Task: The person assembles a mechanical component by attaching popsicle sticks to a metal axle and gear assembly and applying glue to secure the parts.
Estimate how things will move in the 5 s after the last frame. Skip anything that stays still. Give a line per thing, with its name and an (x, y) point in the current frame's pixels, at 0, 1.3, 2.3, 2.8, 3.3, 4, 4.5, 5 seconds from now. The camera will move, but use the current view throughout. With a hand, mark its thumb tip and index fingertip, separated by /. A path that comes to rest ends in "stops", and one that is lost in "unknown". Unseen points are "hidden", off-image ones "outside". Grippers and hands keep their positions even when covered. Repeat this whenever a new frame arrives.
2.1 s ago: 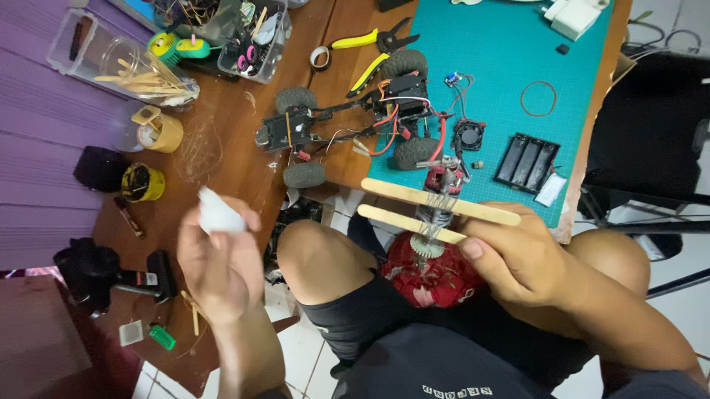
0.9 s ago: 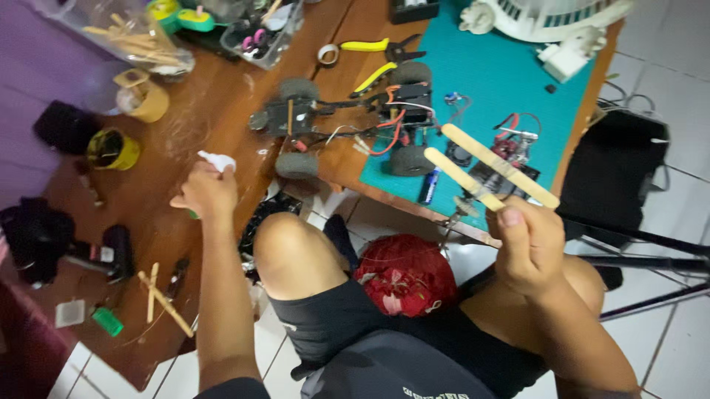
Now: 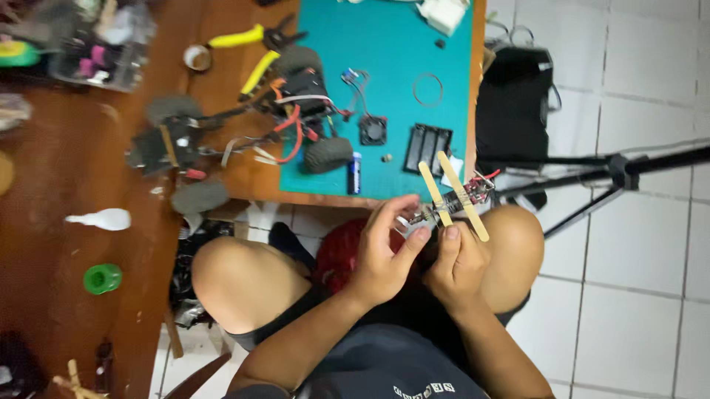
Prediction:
motor and axle assembly with popsicle sticks: (453, 203) (475, 245) (482, 241) (480, 241) (476, 243) (475, 248) stops
left hand: (425, 230)/(415, 201) (441, 266)/(436, 256) (446, 266)/(439, 259) (446, 264)/(443, 265) (446, 263)/(441, 268) (451, 262)/(445, 256) (443, 258)/(452, 282) (449, 264)/(454, 280)
right hand: (453, 228)/(442, 238) (474, 267)/(464, 273) (484, 265)/(473, 282) (480, 267)/(471, 279) (478, 268)/(469, 276) (478, 278)/(469, 283) (478, 276)/(471, 279) (481, 273)/(473, 286)

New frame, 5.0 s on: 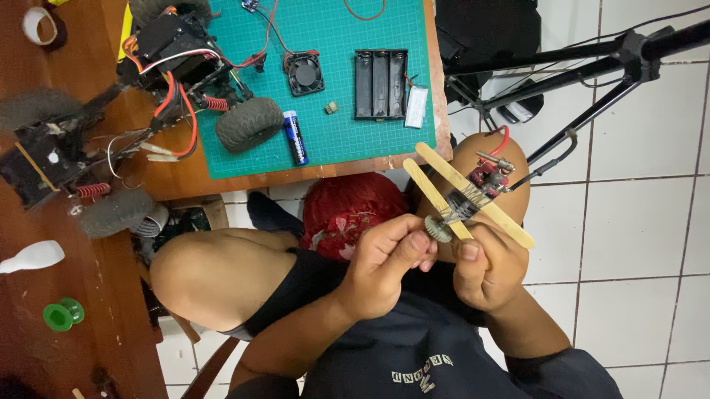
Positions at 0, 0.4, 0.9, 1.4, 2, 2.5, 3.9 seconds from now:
motor and axle assembly with popsicle sticks: (461, 203) (452, 204) (451, 206) (450, 204) (451, 203) (444, 204) (436, 208)
left hand: (424, 236)/(435, 250) (427, 238)/(419, 238) (412, 235)/(424, 261) (411, 237)/(420, 261) (409, 232)/(420, 258) (410, 241)/(418, 249) (397, 239)/(409, 263)
right hand: (467, 236)/(461, 248) (460, 237)/(452, 237) (459, 239)/(450, 244) (459, 237)/(449, 237) (463, 236)/(449, 238) (458, 236)/(448, 244) (449, 239)/(439, 247)

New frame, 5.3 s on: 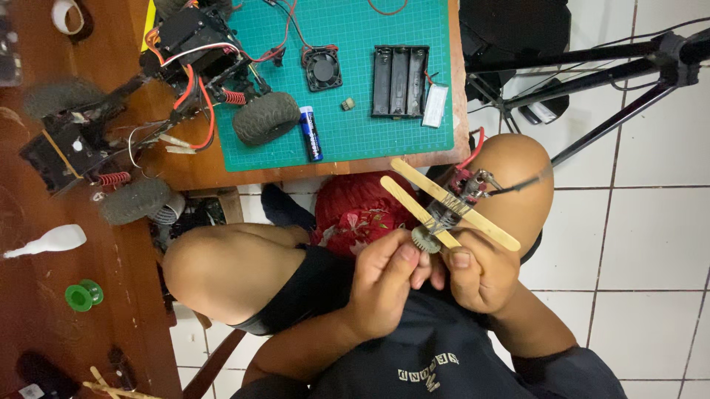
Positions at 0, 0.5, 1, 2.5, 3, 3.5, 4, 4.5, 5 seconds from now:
left hand: (412, 243)/(425, 263) (407, 246)/(422, 245) (404, 232)/(428, 262) (408, 232)/(421, 257) (413, 250)/(425, 261) (416, 248)/(422, 244) (406, 237)/(419, 263) (410, 249)/(424, 257) (386, 228)/(419, 229)

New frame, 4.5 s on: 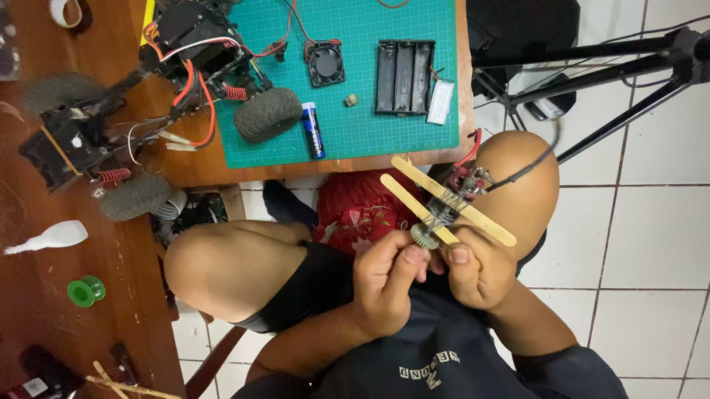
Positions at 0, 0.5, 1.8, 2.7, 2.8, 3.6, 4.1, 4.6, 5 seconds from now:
motor and axle assembly with popsicle sticks: (446, 207) (449, 198) (495, 219) (510, 222) stops
left hand: (413, 247)/(427, 255) (389, 226)/(422, 227) (461, 220)/(465, 223) (481, 216)/(478, 218) (481, 209)/(479, 210) (488, 216)/(485, 209) (498, 213)/(491, 205) (495, 209)/(488, 200) (500, 210)/(493, 205)
right hand: (458, 241)/(452, 257) (461, 232)/(450, 243) (448, 255)/(444, 244) (524, 244)/(536, 245) (526, 247)/(541, 248) (535, 237)/(536, 246) (547, 239)/(537, 250) (527, 242)/(544, 242) (529, 242)/(540, 243)

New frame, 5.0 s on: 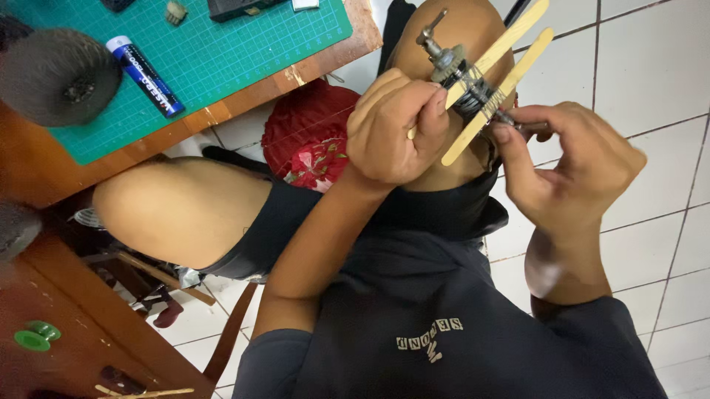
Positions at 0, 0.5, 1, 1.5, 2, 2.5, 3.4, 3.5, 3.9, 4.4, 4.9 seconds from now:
left hand: (443, 87)/(427, 83) (438, 86)/(424, 80) (437, 83)/(423, 77) (440, 81)/(424, 76) (434, 85)/(417, 76) (423, 74)/(409, 69) (423, 99)/(409, 90) (425, 98)/(413, 87) (415, 93)/(409, 84) (423, 96)/(416, 91) (433, 95)/(424, 92)
right hand: (505, 118)/(521, 114) (505, 123)/(532, 113) (527, 114)/(519, 130) (537, 120)/(514, 126) (493, 120)/(520, 106) (494, 120)/(511, 117) (522, 105)/(519, 142) (525, 110)/(517, 144) (501, 137)/(524, 129) (507, 159)/(508, 147) (517, 155)/(517, 119)

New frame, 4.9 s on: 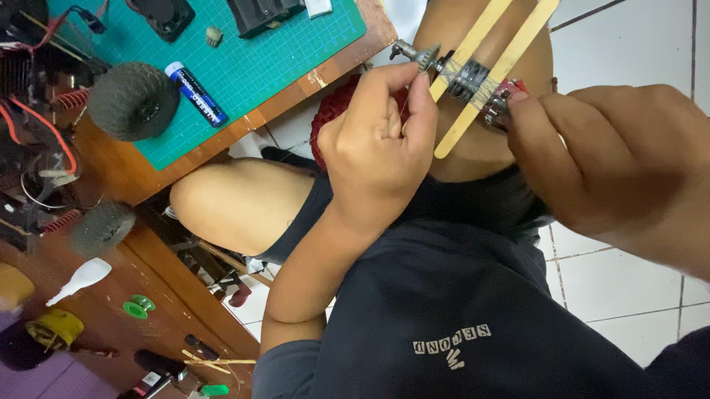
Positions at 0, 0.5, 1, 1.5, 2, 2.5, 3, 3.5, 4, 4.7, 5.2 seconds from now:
motor and axle assembly with popsicle sticks: (470, 82) (466, 88) (469, 92) (474, 92) (475, 90) (475, 84) (473, 87) (483, 87) (471, 93) (490, 85) (497, 68)
left hand: (425, 76)/(412, 74) (421, 92)/(405, 82) (414, 105)/(406, 99) (420, 102)/(410, 105) (422, 104)/(415, 117) (421, 111)/(419, 109) (417, 110)/(414, 108) (431, 104)/(436, 107) (424, 94)/(426, 98) (423, 94)/(424, 75) (437, 77)/(435, 53)
right hand: (526, 136)/(517, 97) (507, 135)/(524, 121) (504, 139)/(517, 111) (510, 125)/(526, 131) (519, 125)/(527, 102) (523, 111)/(524, 88) (523, 114)/(533, 96) (540, 97)/(546, 95) (499, 110)/(483, 72) (549, 101)/(510, 55) (558, 79)/(564, 69)

